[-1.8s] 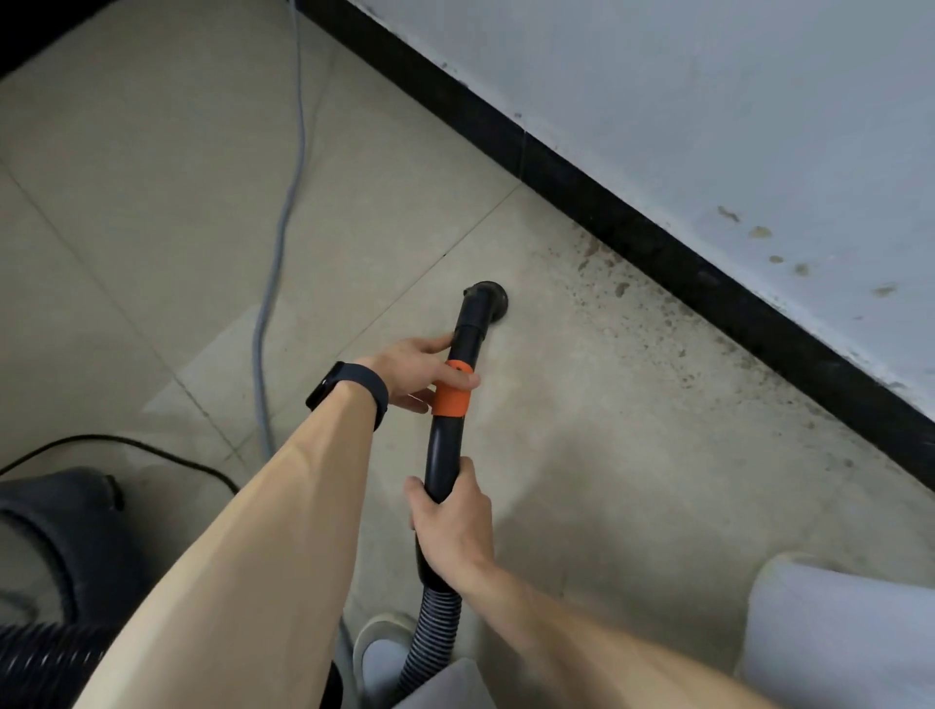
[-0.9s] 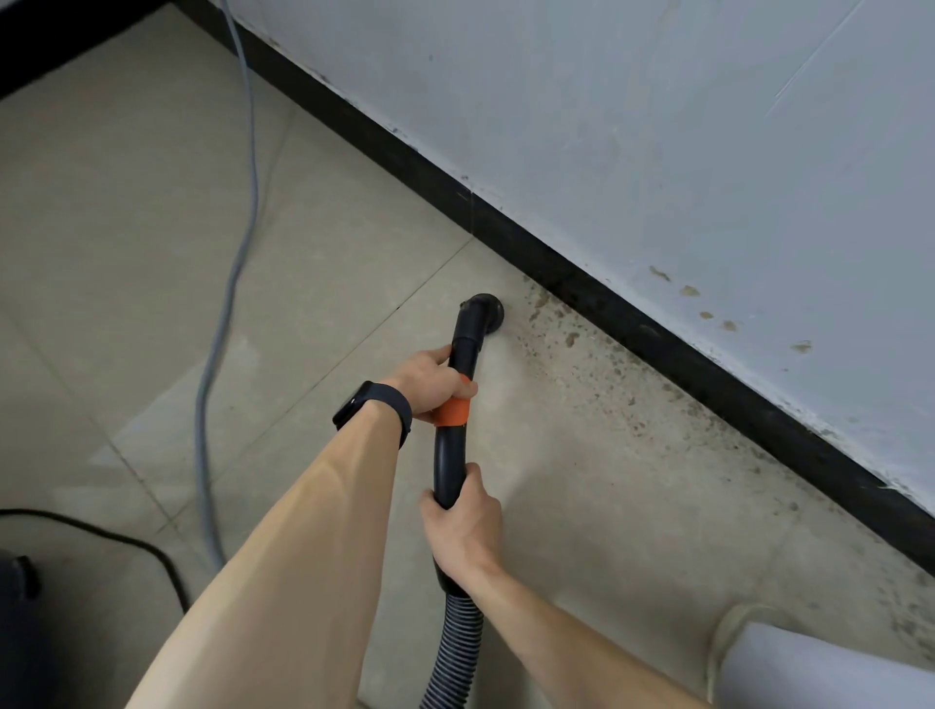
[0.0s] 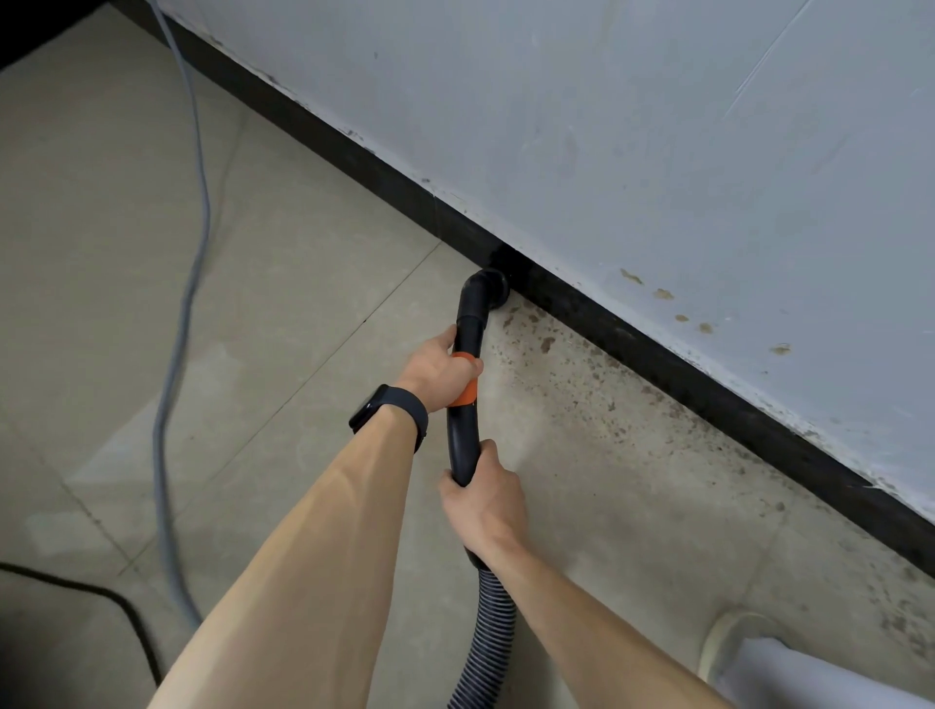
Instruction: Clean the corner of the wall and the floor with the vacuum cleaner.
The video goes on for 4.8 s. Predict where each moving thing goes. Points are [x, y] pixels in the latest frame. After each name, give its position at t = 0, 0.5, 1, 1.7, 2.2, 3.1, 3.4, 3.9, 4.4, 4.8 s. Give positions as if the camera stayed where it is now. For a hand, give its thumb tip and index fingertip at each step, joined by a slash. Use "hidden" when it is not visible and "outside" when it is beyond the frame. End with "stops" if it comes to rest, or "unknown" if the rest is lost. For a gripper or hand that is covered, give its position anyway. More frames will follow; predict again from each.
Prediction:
black vacuum hose wand with orange collar and brush nozzle: [466, 392] [428, 411] [382, 342] [430, 546] [366, 645] outside outside [457, 558] [462, 472] [478, 432]
left hand: [477, 357]/[455, 321] [457, 389]/[436, 379] [368, 506]/[387, 498] outside/[430, 681] outside outside outside outside [424, 645]/[415, 615] [449, 575]/[436, 554]
right hand: [448, 469]/[467, 466] [397, 519]/[407, 503] [343, 387]/[350, 436] [410, 519]/[415, 514] [333, 606]/[347, 606] outside outside [441, 497]/[456, 498] [430, 487]/[442, 478] [449, 447]/[460, 442]

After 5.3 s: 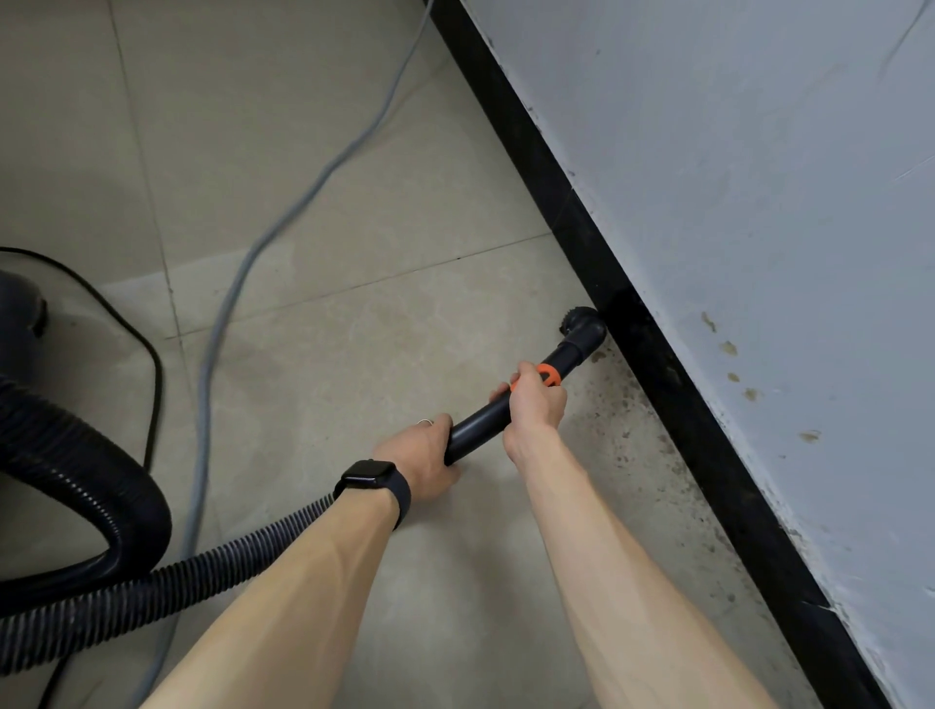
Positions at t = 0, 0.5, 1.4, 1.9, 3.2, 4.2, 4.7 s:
black vacuum hose wand with orange collar and brush nozzle: [545, 376] [550, 366] [455, 419] [480, 425] [545, 398] [468, 336] [467, 369]
left hand: [454, 458]/[445, 439] [457, 442]/[444, 417] [361, 497]/[361, 447] [387, 487]/[389, 442] [456, 451]/[455, 416] [400, 424]/[397, 378] [385, 445]/[384, 402]
right hand: [516, 374]/[524, 377] [533, 364]/[544, 374] [425, 413]/[442, 416] [462, 418]/[471, 426] [525, 394]/[530, 399] [446, 339]/[458, 341] [446, 367]/[456, 373]

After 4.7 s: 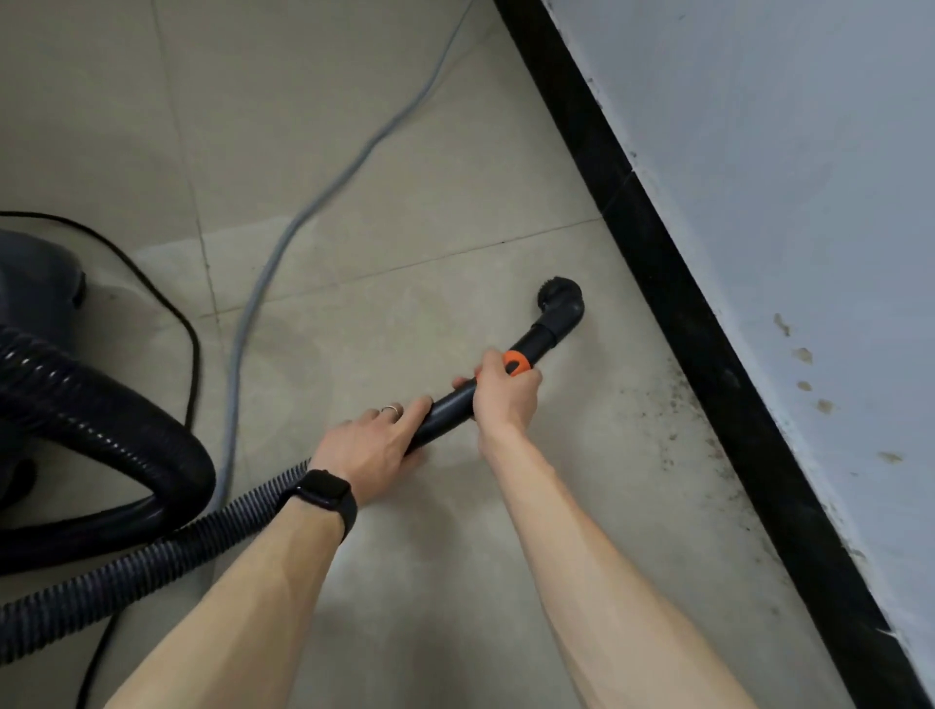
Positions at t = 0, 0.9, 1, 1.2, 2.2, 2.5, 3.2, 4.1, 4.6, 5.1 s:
black vacuum hose wand with orange collar and brush nozzle: [514, 363] [545, 474] [559, 467] [573, 464] [625, 433] [616, 409] [551, 478] [527, 538] [533, 577] [578, 566]
left hand: [427, 437]/[426, 393] [434, 534]/[443, 489] [449, 525]/[458, 482] [460, 509]/[473, 474] [497, 484]/[502, 455] [514, 457]/[500, 429] [477, 535]/[470, 502] [394, 629]/[403, 587] [392, 660]/[397, 614] [465, 654]/[456, 618]
right hand: [492, 359]/[501, 365] [539, 447]/[543, 470] [556, 440]/[555, 464] [571, 437]/[564, 462] [623, 411]/[612, 436] [613, 387]/[609, 411] [569, 432]/[578, 450] [499, 517]/[516, 530] [523, 546]/[524, 569] [545, 531]/[559, 553]

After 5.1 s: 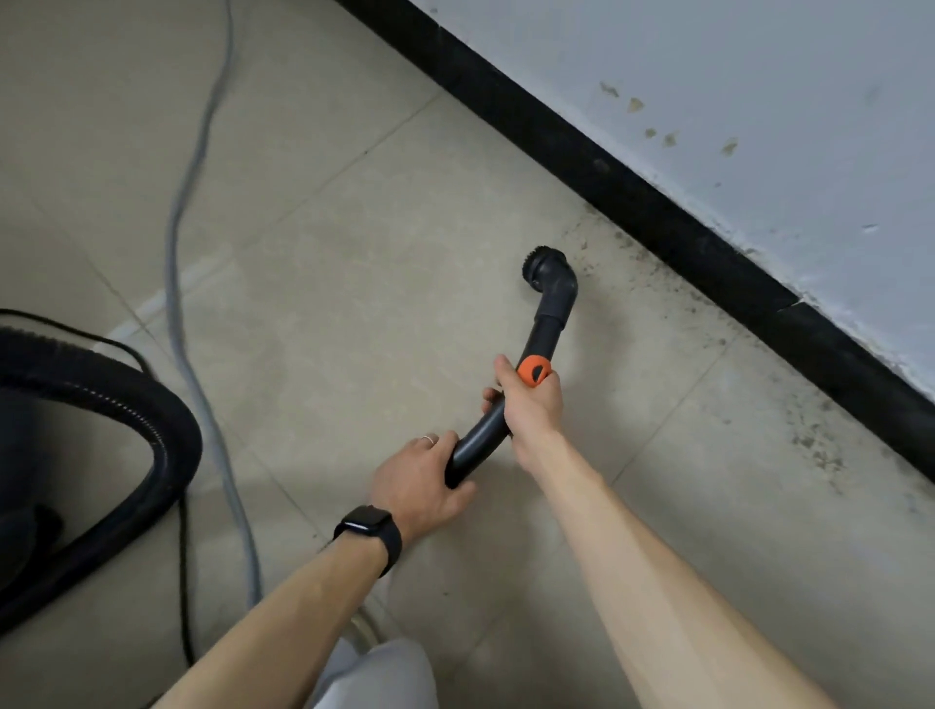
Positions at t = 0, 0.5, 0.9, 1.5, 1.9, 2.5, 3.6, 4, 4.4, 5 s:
black vacuum hose wand with orange collar and brush nozzle: [533, 371] [462, 430] [466, 393] [498, 395] [529, 346] [555, 294] [524, 390] [518, 405] [552, 357] [580, 314]
left hand: [471, 478]/[454, 457] [408, 521]/[397, 501] [418, 485]/[421, 439] [442, 473]/[437, 439] [478, 427]/[475, 386] [495, 368]/[498, 324] [454, 475]/[461, 422] [447, 483]/[452, 430] [480, 435]/[486, 389] [506, 388]/[514, 343]
right hand: [496, 359]/[517, 372] [449, 403]/[461, 403] [458, 367]/[465, 379] [474, 382]/[483, 395] [507, 333]/[513, 346] [529, 286]/[533, 301] [514, 371]/[525, 386] [508, 385]/[522, 400] [542, 340]/[552, 355] [572, 300]/[575, 317]

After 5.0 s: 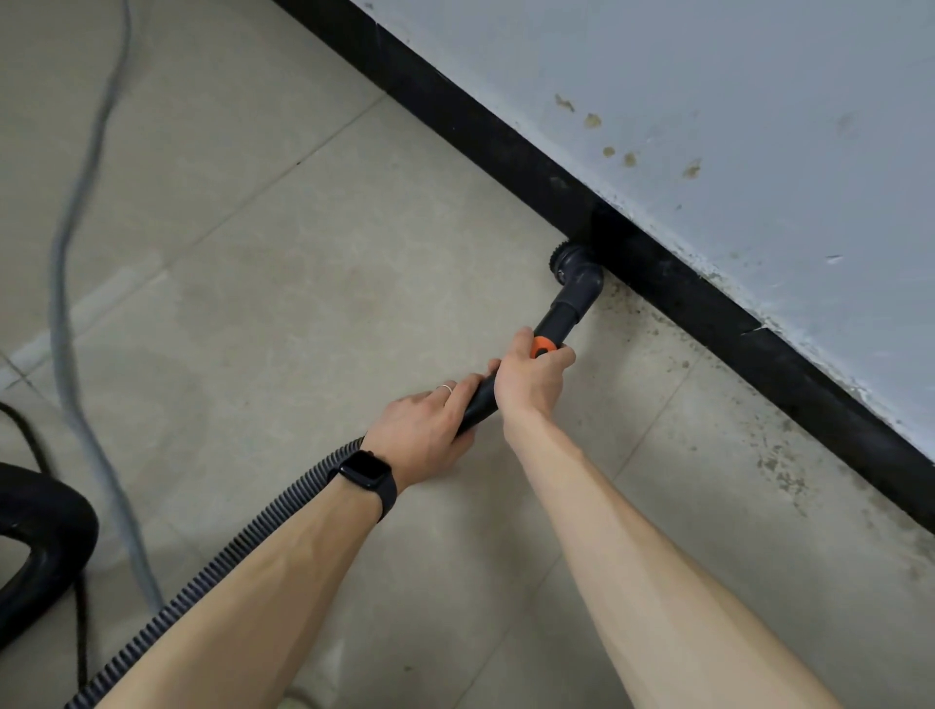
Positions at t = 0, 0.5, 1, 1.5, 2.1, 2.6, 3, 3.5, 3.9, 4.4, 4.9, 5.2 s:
black vacuum hose wand with orange collar and brush nozzle: [542, 346] [513, 302] [462, 458] [495, 489] [535, 422] [560, 376] [552, 337] [487, 386] [467, 509] [474, 544] [512, 486] [525, 456]
left hand: [466, 430]/[472, 380] [453, 387]/[453, 342] [414, 525]/[424, 468] [408, 575]/[424, 514] [452, 513]/[465, 455] [483, 456]/[495, 405] [483, 417]/[491, 371] [450, 451]/[455, 403] [409, 572]/[431, 519] [410, 609]/[438, 545] [459, 551]/[476, 497] [473, 521]/[489, 469]
right hand: [533, 330]/[537, 348] [499, 287]/[510, 309] [476, 424]/[497, 421] [487, 477]/[505, 476] [522, 412]/[535, 416] [547, 370]/[558, 370] [544, 333]/[556, 335] [497, 354]/[515, 354] [490, 460]/[500, 473] [492, 497]/[499, 502] [525, 439]/[532, 444] [538, 412]/[543, 415]

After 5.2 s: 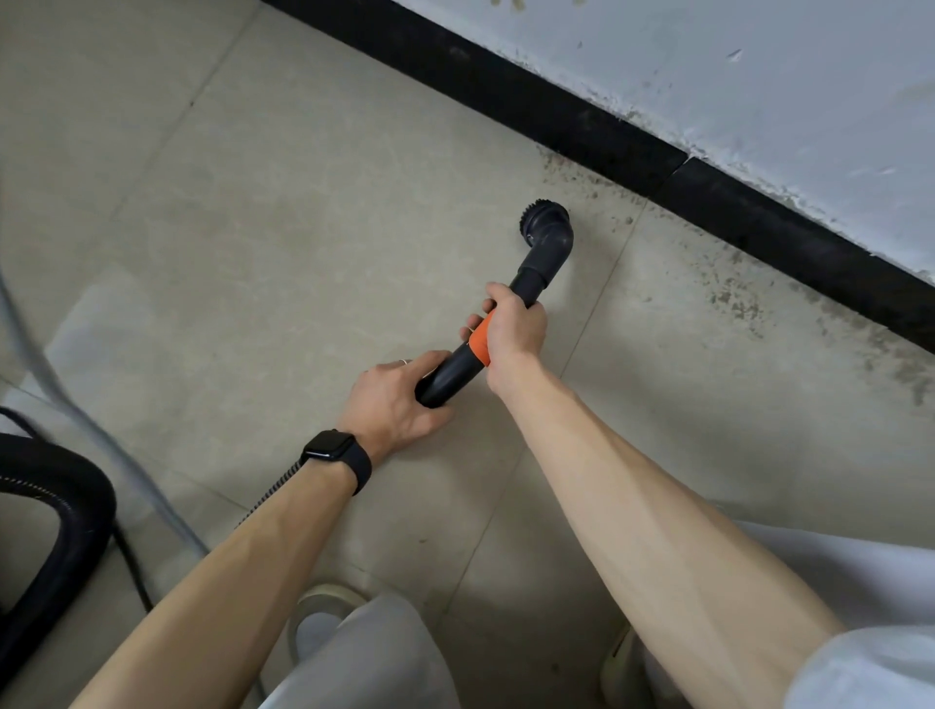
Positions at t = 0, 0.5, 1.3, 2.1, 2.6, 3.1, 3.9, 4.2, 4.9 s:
black vacuum hose wand with orange collar and brush nozzle: [482, 339] [489, 299] [463, 259] [404, 423] [485, 416] [510, 347] [531, 276] [506, 258] [471, 366]
left hand: [445, 405]/[452, 359] [450, 361]/[458, 319] [434, 326]/[438, 282] [353, 490]/[351, 446] [441, 468]/[440, 423] [477, 404]/[469, 361] [495, 342]/[487, 283] [474, 327]/[464, 266] [389, 435]/[423, 351]
right hand: [486, 295]/[493, 299] [495, 254]/[501, 261] [462, 216]/[474, 225] [433, 373]/[442, 373] [508, 366]/[516, 366] [515, 298]/[520, 299] [529, 230]/[533, 236] [503, 214]/[507, 218] [487, 314]/[490, 318]

